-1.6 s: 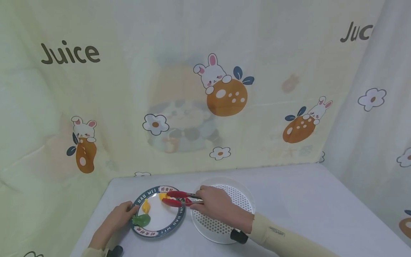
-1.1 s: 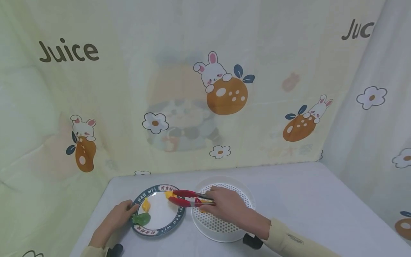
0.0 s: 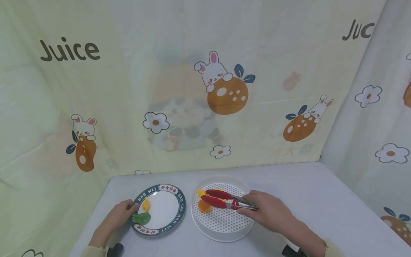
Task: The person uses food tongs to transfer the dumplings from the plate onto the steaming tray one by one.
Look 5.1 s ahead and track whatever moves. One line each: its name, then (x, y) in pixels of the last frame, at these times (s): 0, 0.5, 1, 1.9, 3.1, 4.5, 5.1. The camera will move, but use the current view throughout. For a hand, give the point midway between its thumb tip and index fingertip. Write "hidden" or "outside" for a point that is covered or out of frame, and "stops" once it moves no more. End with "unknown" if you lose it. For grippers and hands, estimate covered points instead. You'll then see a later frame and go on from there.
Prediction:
red-tipped metal tongs: (227, 200) (240, 208) (240, 206) (226, 191) (208, 197) (172, 202) (169, 200)
yellow dumpling: (201, 193) (215, 202) (217, 202) stops
right hand: (244, 205) (257, 212) (257, 210) (242, 193) (223, 198) (190, 202) (185, 203)

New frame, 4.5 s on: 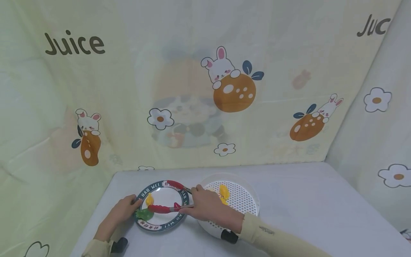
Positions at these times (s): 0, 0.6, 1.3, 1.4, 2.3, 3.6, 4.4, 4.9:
red-tipped metal tongs: (176, 199) (173, 197) (170, 198) (169, 199) (169, 197) (180, 201) (187, 201) (190, 203)
yellow dumpling: (150, 201) (150, 201) (150, 201) (150, 201) (152, 193) (162, 196) (169, 196) (171, 198)
right hand: (193, 200) (189, 200) (187, 202) (186, 202) (184, 198) (197, 204) (203, 205) (205, 206)

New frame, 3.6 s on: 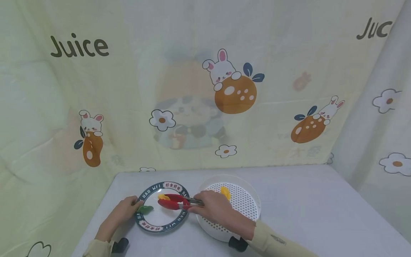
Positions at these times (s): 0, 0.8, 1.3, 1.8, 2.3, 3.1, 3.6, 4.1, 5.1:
red-tipped metal tongs: (180, 202) (188, 202) (191, 204) (192, 204) (194, 205) (203, 206) (214, 203) (226, 205) (231, 218)
yellow dumpling: (163, 197) (170, 197) (172, 199) (173, 198) (175, 199) (183, 198) (195, 195) (205, 197) (211, 214)
right hand: (198, 206) (204, 206) (206, 207) (208, 208) (211, 208) (219, 210) (230, 208) (242, 209) (248, 219)

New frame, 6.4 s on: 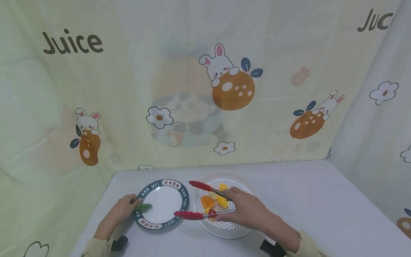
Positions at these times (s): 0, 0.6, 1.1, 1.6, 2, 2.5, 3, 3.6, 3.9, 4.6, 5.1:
red-tipped metal tongs: (206, 203) (190, 209) (179, 209) (173, 209) (167, 207) (165, 206) (169, 206) (182, 207) (189, 207) (209, 206) (227, 201)
green dumpling: (143, 208) (143, 208) (143, 208) (143, 208) (143, 208) (145, 206) (149, 204) (161, 204) (167, 203) (185, 201) (201, 192)
right hand: (224, 204) (208, 208) (197, 208) (190, 208) (184, 207) (184, 208) (187, 206) (201, 208) (208, 209) (227, 210) (244, 206)

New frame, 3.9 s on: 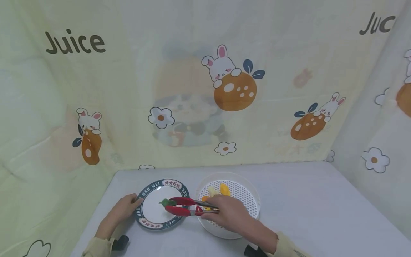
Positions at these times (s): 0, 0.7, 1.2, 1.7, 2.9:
red-tipped metal tongs: (190, 207) (209, 207) (228, 201) (247, 211) hidden
green dumpling: (168, 203) (186, 201) (202, 192) (222, 205) hidden
right hand: (209, 209) (227, 210) (244, 206) (264, 214) unknown

